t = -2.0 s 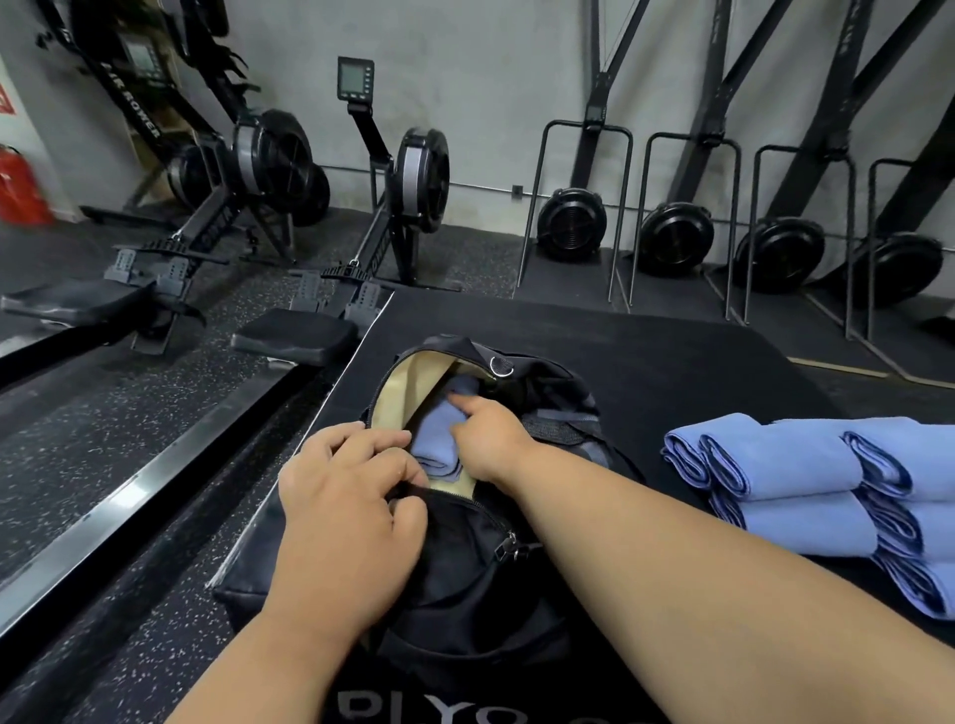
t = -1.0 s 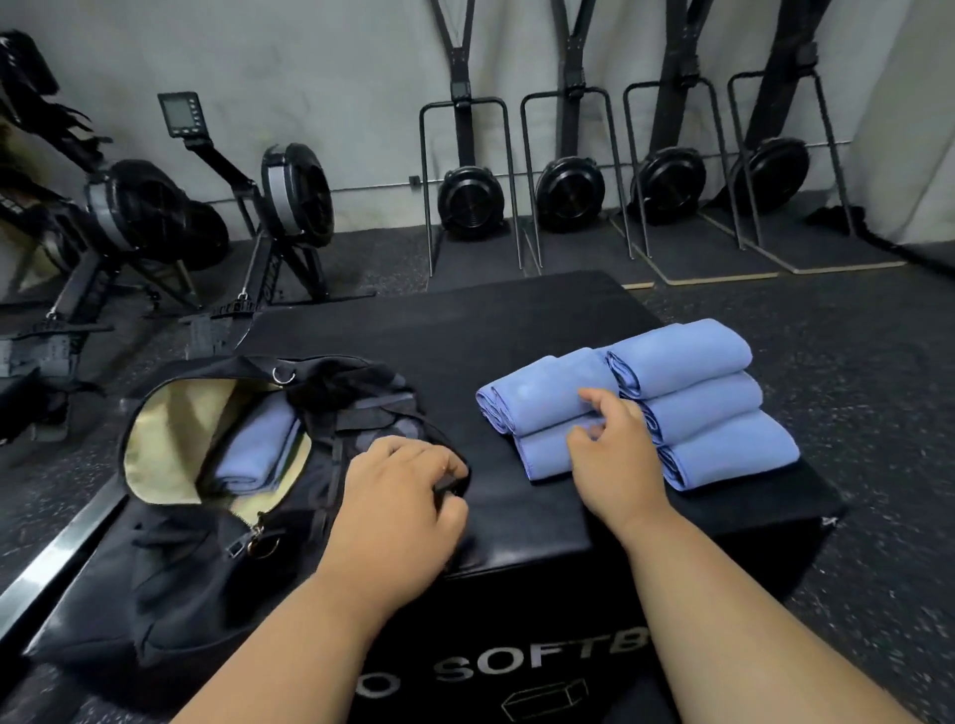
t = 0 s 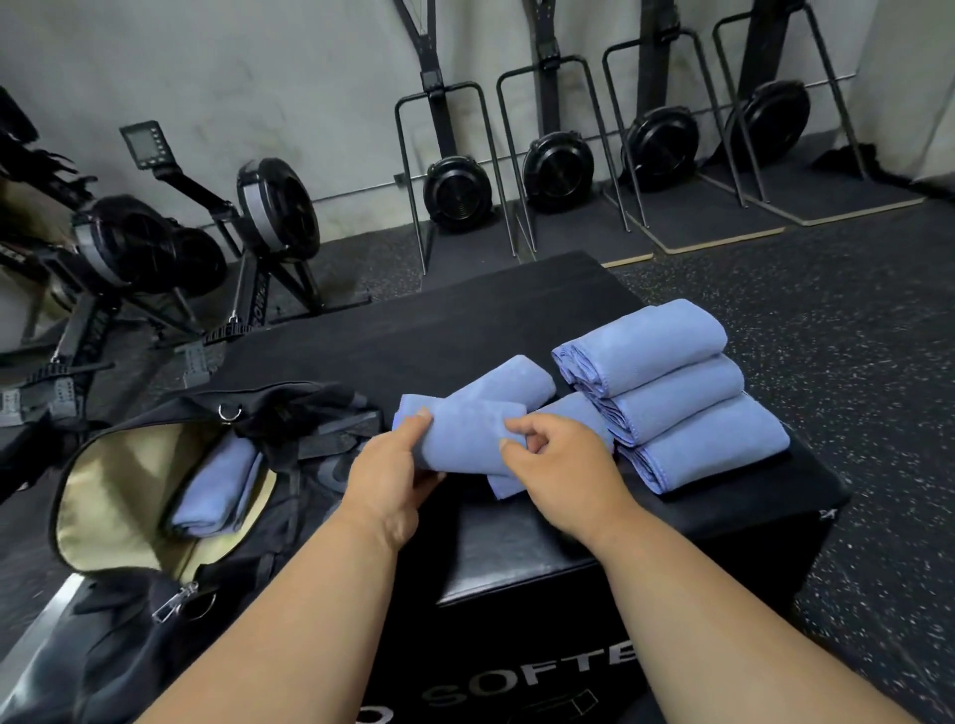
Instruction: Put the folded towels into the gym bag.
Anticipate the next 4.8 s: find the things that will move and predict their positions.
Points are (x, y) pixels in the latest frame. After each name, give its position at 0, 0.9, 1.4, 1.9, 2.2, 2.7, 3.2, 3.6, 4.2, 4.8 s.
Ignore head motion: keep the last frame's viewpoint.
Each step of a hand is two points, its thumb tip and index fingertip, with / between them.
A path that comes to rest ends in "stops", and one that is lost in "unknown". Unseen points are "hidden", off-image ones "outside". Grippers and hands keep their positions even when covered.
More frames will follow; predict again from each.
black gym bag with tan lining: (209, 545) (219, 575) (175, 589) (124, 607) (119, 618) (125, 612) (182, 593) (203, 580) (189, 579) (189, 579)
folded blue towel: (463, 434) (264, 522) (136, 551) (135, 576) (118, 607) (117, 595) (96, 602) (127, 605) stops
folded blue towel: (567, 425) (567, 425) (567, 425) (567, 425) (567, 425) (567, 425) (567, 425) (567, 425) (554, 432) (536, 436)
left hand: (429, 415)/(441, 422) (97, 611)/(143, 588) (7, 679)/(7, 688) outside outside outside (19, 714)/outside (91, 675)/(102, 665) (343, 610)/(345, 592) (464, 540)/(468, 514)
right hand: (506, 443)/(505, 430) (285, 506)/(264, 457) (115, 558)/(147, 502) (128, 624)/(126, 578) (156, 630)/(114, 625) (167, 626)/(123, 604) (181, 581)/(131, 588) (269, 561)/(272, 557) (494, 472)/(476, 441) (526, 461)/(523, 415)

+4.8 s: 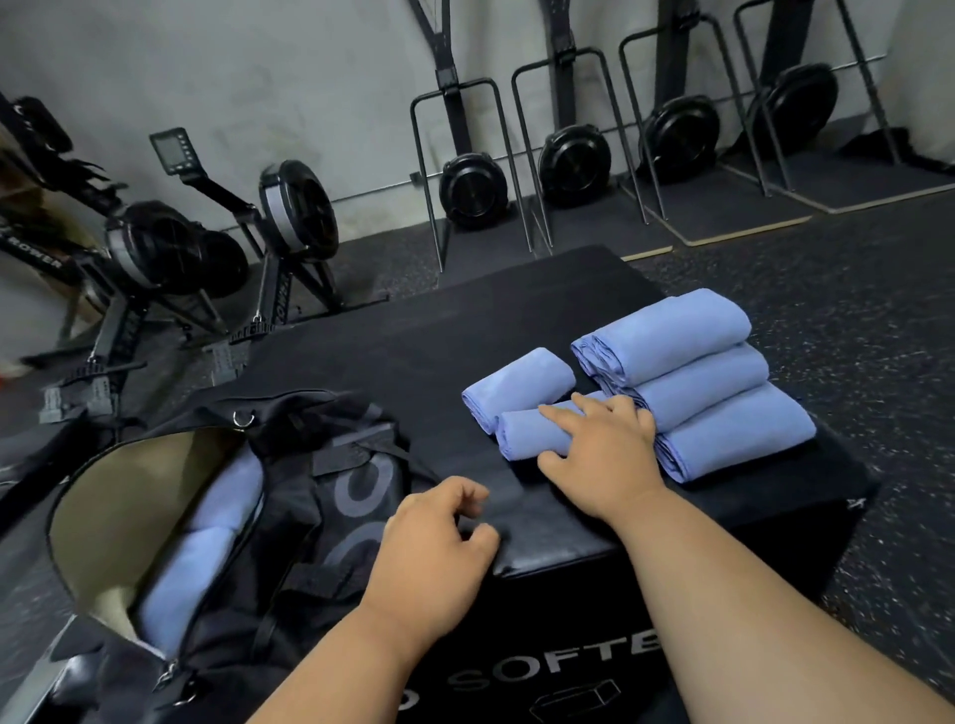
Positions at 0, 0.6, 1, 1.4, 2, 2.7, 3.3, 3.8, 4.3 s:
black gym bag with tan lining: (231, 552) (231, 552) (231, 552) (231, 552) (254, 567) (243, 574) (222, 567) (228, 549) (229, 544)
folded blue towel: (555, 428) (480, 499) (381, 520) (268, 527) (97, 613) (90, 622) (249, 507) (297, 502) (298, 480)
left hand: (486, 526)/(490, 502) (457, 470)/(410, 441) (356, 486)/(299, 445) (260, 513)/(274, 490) (106, 585)/(84, 564) (86, 590)/(35, 584) (237, 496)/(216, 473) (299, 498)/(251, 480) (269, 526)/(284, 480)
right hand: (546, 452)/(542, 406) (483, 477)/(478, 438) (393, 502)/(381, 451) (317, 491)/(290, 482) (198, 561)/(270, 557) (258, 513)/(273, 536) (333, 505)/(351, 521) (341, 490)/(366, 495) (335, 497)/(363, 498)

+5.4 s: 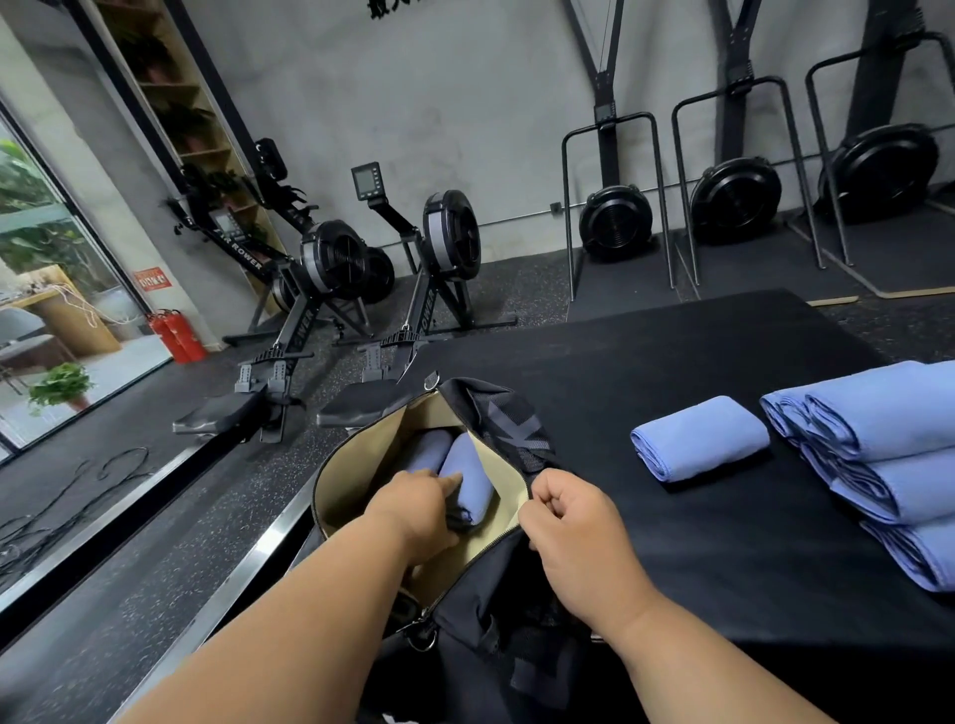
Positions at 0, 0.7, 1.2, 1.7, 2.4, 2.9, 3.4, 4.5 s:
black gym bag with tan lining: (448, 537) (464, 498) (464, 498) (464, 498) (464, 498) (464, 498) (437, 555) (474, 518)
folded blue towel: (700, 439) (700, 439) (707, 433) (698, 429) (534, 479) (397, 477) (402, 525) (534, 453)
left hand: (452, 525)/(457, 477) (609, 445)/(608, 417) (701, 431)/(674, 455) (679, 422)/(656, 431) (525, 437)/(480, 365) (415, 514)/(415, 508) (399, 537)/(388, 514) (530, 472)/(537, 479)
right hand: (532, 515)/(554, 519) (674, 480)/(657, 489) (809, 475)/(776, 461) (767, 459)/(756, 460) (567, 481)/(538, 465) (448, 466)/(455, 520) (514, 474)/(479, 482) (561, 461)/(553, 383)

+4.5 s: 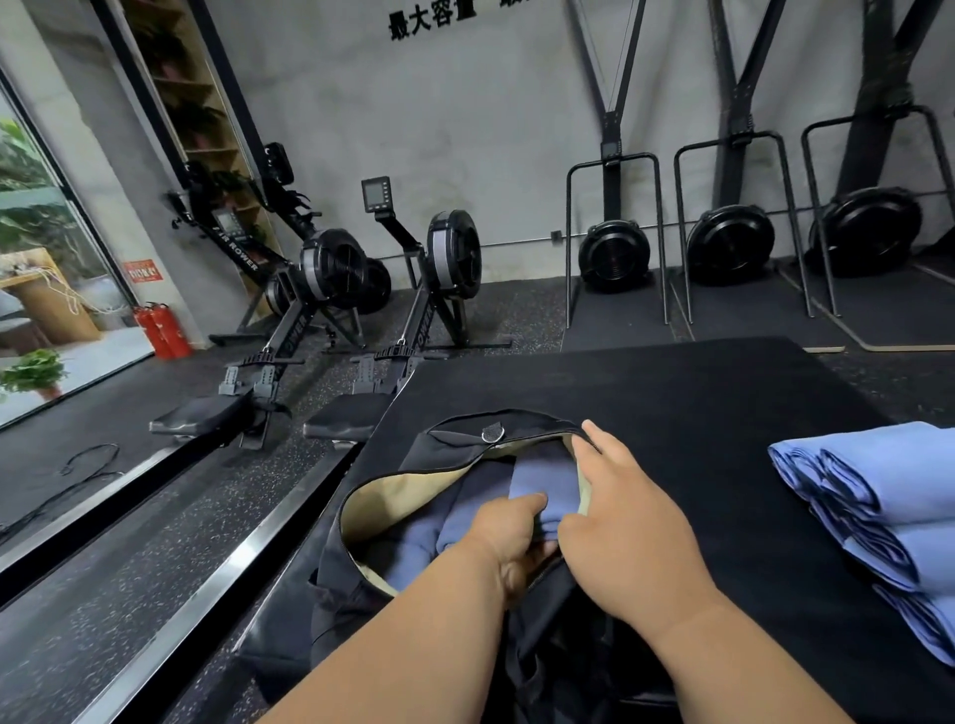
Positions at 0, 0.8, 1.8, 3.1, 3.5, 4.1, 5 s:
black gym bag with tan lining: (485, 560) (488, 573) (481, 568) (492, 586) (488, 581) (481, 582) (492, 588)
left hand: (538, 508)/(544, 516) (544, 541)/(521, 495) (557, 535)/(543, 476) (462, 523)/(464, 488) (467, 529)/(467, 490) (453, 546)/(466, 503) (492, 541)/(499, 488)
right hand: (581, 504)/(575, 420) (591, 520)/(575, 432) (575, 518)/(554, 437) (595, 539)/(563, 458) (590, 536)/(559, 456) (576, 535)/(547, 451) (593, 528)/(561, 460)

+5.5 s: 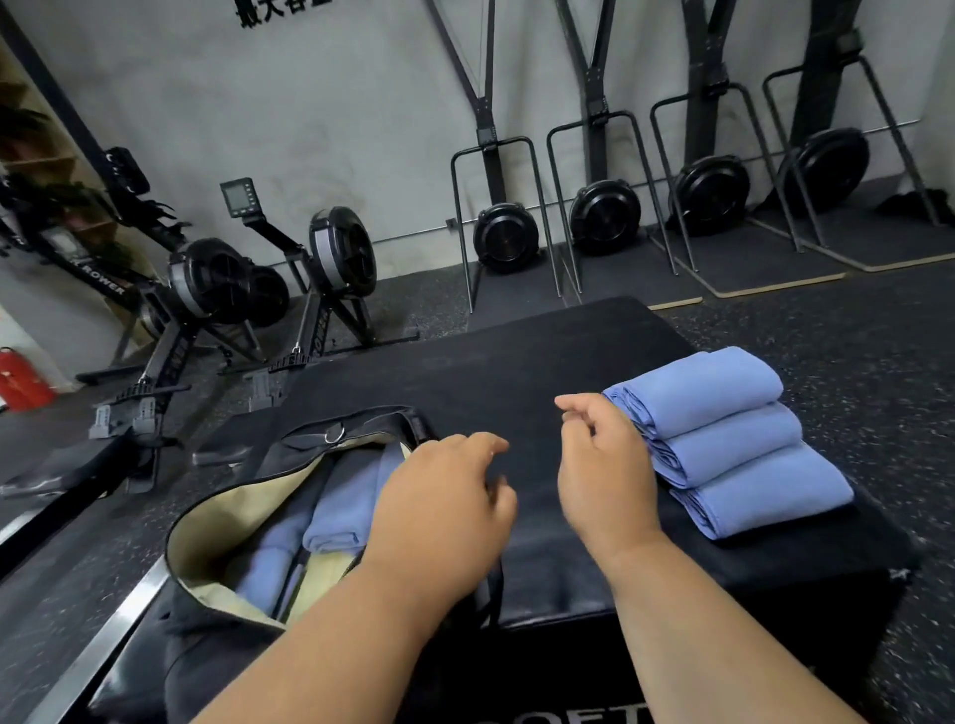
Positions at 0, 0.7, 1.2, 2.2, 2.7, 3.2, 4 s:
black gym bag with tan lining: (306, 567) (306, 567) (306, 567) (306, 567) (315, 604) (326, 587) (302, 595)
folded blue towel: (701, 391) (695, 394) (686, 397) (437, 492) (322, 494) (311, 560) (314, 594)
left hand: (498, 471)/(506, 432) (645, 400)/(627, 401) (648, 383)/(643, 391) (389, 438)/(376, 411) (213, 608)/(254, 570) (202, 705)/(206, 681) (176, 699)/(179, 687)
right hand: (578, 425)/(554, 402) (751, 401)/(807, 376) (761, 397)/(764, 392) (460, 487)/(454, 468) (349, 489)/(300, 470) (280, 569)/(287, 522) (304, 641)/(296, 594)

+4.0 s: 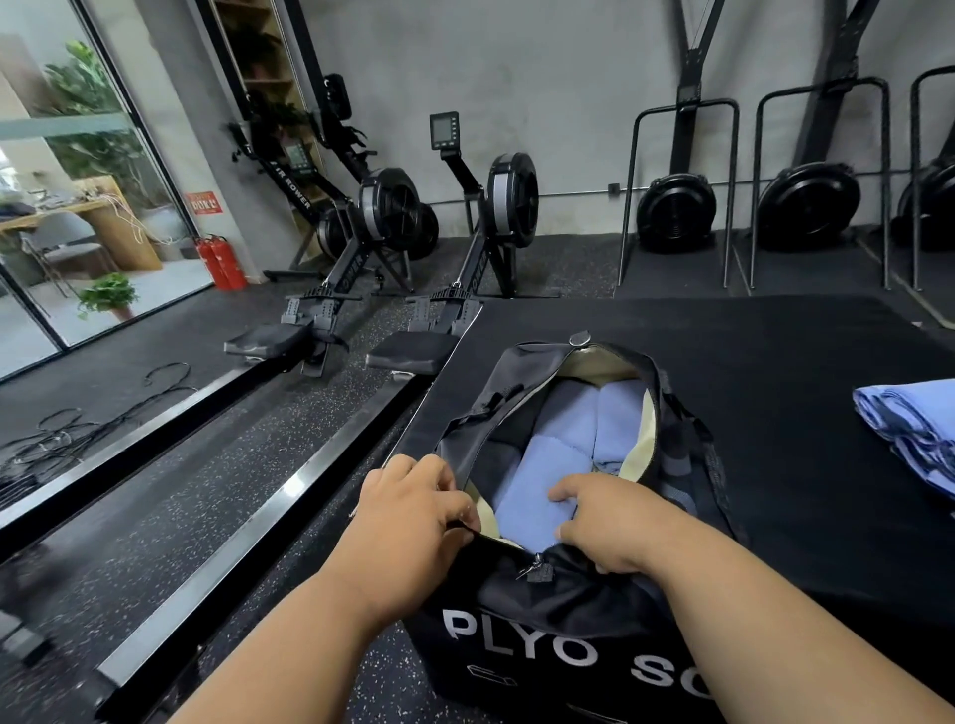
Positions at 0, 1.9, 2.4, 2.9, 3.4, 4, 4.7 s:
black gym bag with tan lining: (567, 485) (582, 488) (591, 462) stops
folded blue towel: (934, 445) (934, 445) (934, 445) outside outside (879, 423) (578, 415)
left hand: (476, 529)/(476, 521) (538, 481)/(559, 459) (703, 451)/(721, 440) (909, 484)/(893, 469) outside (936, 384)/(899, 389) (614, 386)/(606, 403)
right hand: (566, 523)/(546, 484) (631, 509)/(594, 507) (806, 436)/(778, 448) outside outside outside (676, 460)/(674, 392)

